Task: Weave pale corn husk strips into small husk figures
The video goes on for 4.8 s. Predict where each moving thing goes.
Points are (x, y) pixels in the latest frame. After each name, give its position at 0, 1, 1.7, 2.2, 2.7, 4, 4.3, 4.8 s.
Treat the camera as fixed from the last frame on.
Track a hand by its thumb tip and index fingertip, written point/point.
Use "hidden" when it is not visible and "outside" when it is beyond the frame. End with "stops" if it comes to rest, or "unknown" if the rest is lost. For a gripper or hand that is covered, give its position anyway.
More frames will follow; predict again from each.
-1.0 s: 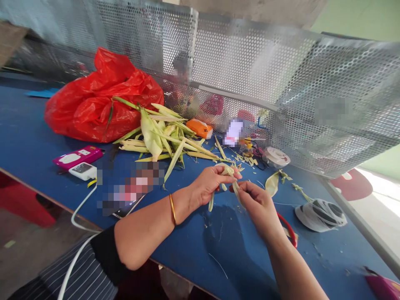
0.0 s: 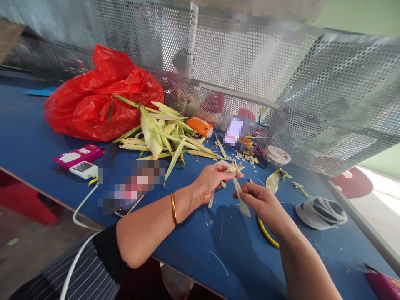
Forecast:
woven pale corn husk strips: (232, 173) (229, 171) (235, 176) (235, 178) (229, 187) (230, 172) (232, 171) (234, 171)
left hand: (239, 175)/(240, 172) (236, 175)/(237, 169) (242, 183)/(248, 178) (245, 179)/(240, 181) (243, 178)/(241, 186) (237, 172)/(241, 170) (238, 173)/(242, 170) (242, 175)/(244, 174)
right hand: (239, 195)/(244, 202) (245, 204)/(251, 207) (239, 181)/(238, 183) (241, 181)/(243, 186) (253, 180)/(251, 183) (243, 183)/(239, 188) (226, 186)/(224, 191) (226, 186)/(226, 193)

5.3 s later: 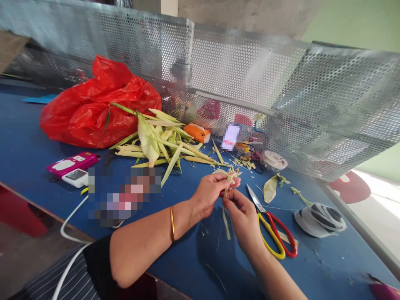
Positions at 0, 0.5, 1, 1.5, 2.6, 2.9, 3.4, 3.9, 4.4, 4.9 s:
woven pale corn husk strips: (229, 179) (228, 180) (225, 180) (227, 186) (233, 192) (235, 195) (234, 198) (227, 193) (231, 190) (231, 181)
left hand: (235, 182)/(239, 182) (235, 181)/(236, 180) (233, 178)/(233, 179) (238, 180)/(234, 181) (243, 200)/(237, 208) (240, 205)/(244, 214) (243, 207)/(242, 218) (238, 185)/(236, 195) (236, 183)/(241, 190) (237, 183)/(240, 179)
right hand: (224, 198)/(225, 205) (221, 198)/(221, 205) (225, 197)/(224, 203) (226, 192)/(226, 200) (237, 185)/(233, 196) (234, 188)/(233, 193) (234, 186)/(233, 193) (237, 189)/(232, 191) (249, 184)/(246, 183) (224, 192)/(225, 203)

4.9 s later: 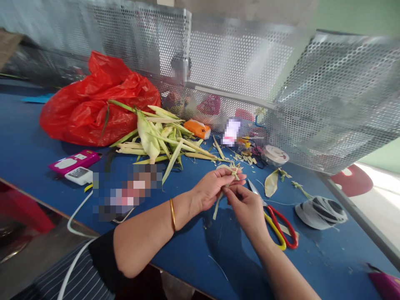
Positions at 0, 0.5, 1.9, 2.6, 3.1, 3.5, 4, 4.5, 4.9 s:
woven pale corn husk strips: (232, 176) (231, 177) (229, 177) (233, 191) (235, 196) (236, 197) (227, 185) (229, 188) (227, 182)
left hand: (237, 177)/(241, 174) (235, 177)/(240, 175) (235, 176)/(237, 180) (243, 199)/(243, 205) (248, 194)/(242, 209) (245, 205)/(241, 213) (240, 178)/(237, 188) (239, 184)/(234, 191) (236, 173)/(235, 178)
right hand: (225, 186)/(226, 197) (226, 191)/(229, 200) (246, 180)/(241, 179) (233, 183)/(232, 188) (239, 179)/(238, 184) (236, 180)/(234, 187) (241, 180)/(233, 179) (240, 183)/(238, 189) (236, 182)/(232, 187)

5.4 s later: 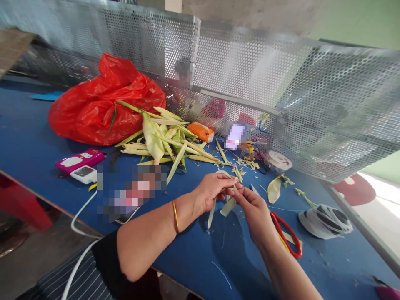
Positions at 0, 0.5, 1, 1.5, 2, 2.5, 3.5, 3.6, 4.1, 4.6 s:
woven pale corn husk strips: (232, 188) (233, 190) (232, 191) (231, 185) (234, 187) (232, 184) (243, 189) (244, 191) (222, 185) (230, 189)
left hand: (241, 182)/(239, 184) (243, 181)/(242, 187) (244, 186)/(239, 192) (238, 178)/(241, 183) (240, 183)/(243, 182) (243, 181)/(241, 181) (248, 207)/(249, 214) (248, 199)/(247, 206) (230, 175)/(235, 177) (241, 187)/(243, 187)
right hand: (232, 188)/(226, 192) (242, 188)/(239, 185) (248, 186)/(247, 190) (254, 184)/(255, 179) (233, 189)/(233, 195) (244, 184)/(244, 189) (238, 190)/(238, 195) (240, 192)/(240, 195) (224, 205)/(220, 203) (229, 200)/(222, 199)

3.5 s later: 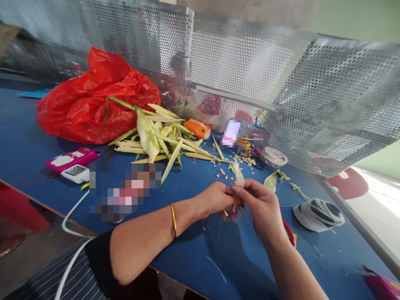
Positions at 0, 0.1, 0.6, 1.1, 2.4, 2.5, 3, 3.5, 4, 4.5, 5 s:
woven pale corn husk strips: (238, 185) (238, 187) (217, 181) (224, 185) (223, 182) (224, 183) (236, 193) (232, 190) (230, 186) (233, 194) (233, 192)
left hand: (243, 203)/(243, 209) (242, 195)/(241, 202) (225, 171)/(230, 173) (235, 183)/(237, 183) (228, 173)/(232, 177) (230, 173)/(232, 177) (248, 195)/(244, 204) (237, 191)/(240, 197) (239, 185)/(238, 190) (239, 194)/(240, 201) (240, 192)/(241, 196)
right hand: (232, 187)/(232, 191) (234, 188)/(234, 191) (219, 202)/(215, 200) (223, 196)/(216, 196) (227, 194)/(223, 184) (227, 194)/(224, 187) (243, 188)/(239, 189) (241, 181)/(239, 181) (242, 189)/(241, 187) (273, 176)/(262, 169) (255, 178)/(250, 175)

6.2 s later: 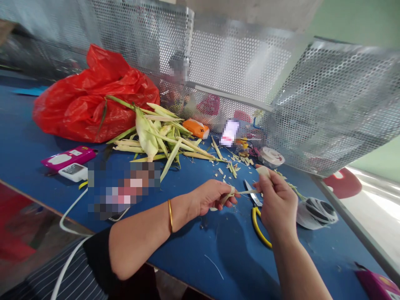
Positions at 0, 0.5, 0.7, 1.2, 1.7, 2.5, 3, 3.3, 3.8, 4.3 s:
woven pale corn husk strips: (231, 193) (231, 191) (230, 189) (229, 186) (233, 184) (233, 188) (236, 189) (236, 196) (241, 208) (244, 217)
left hand: (236, 194)/(239, 200) (238, 191)/(239, 196) (235, 188)/(239, 193) (238, 186)/(238, 191) (236, 181)/(241, 186) (235, 182)/(241, 190) (239, 188)/(239, 197) (238, 198)/(238, 206) (243, 213)/(245, 220) (250, 222)/(256, 231)
right hand: (260, 172)/(255, 168) (253, 177)/(246, 176) (247, 180)/(243, 169) (243, 182)/(238, 181) (245, 182)/(239, 180) (240, 184)/(239, 184) (243, 182)/(238, 179) (234, 187)/(235, 193) (238, 181)/(241, 191) (250, 173)/(246, 178)

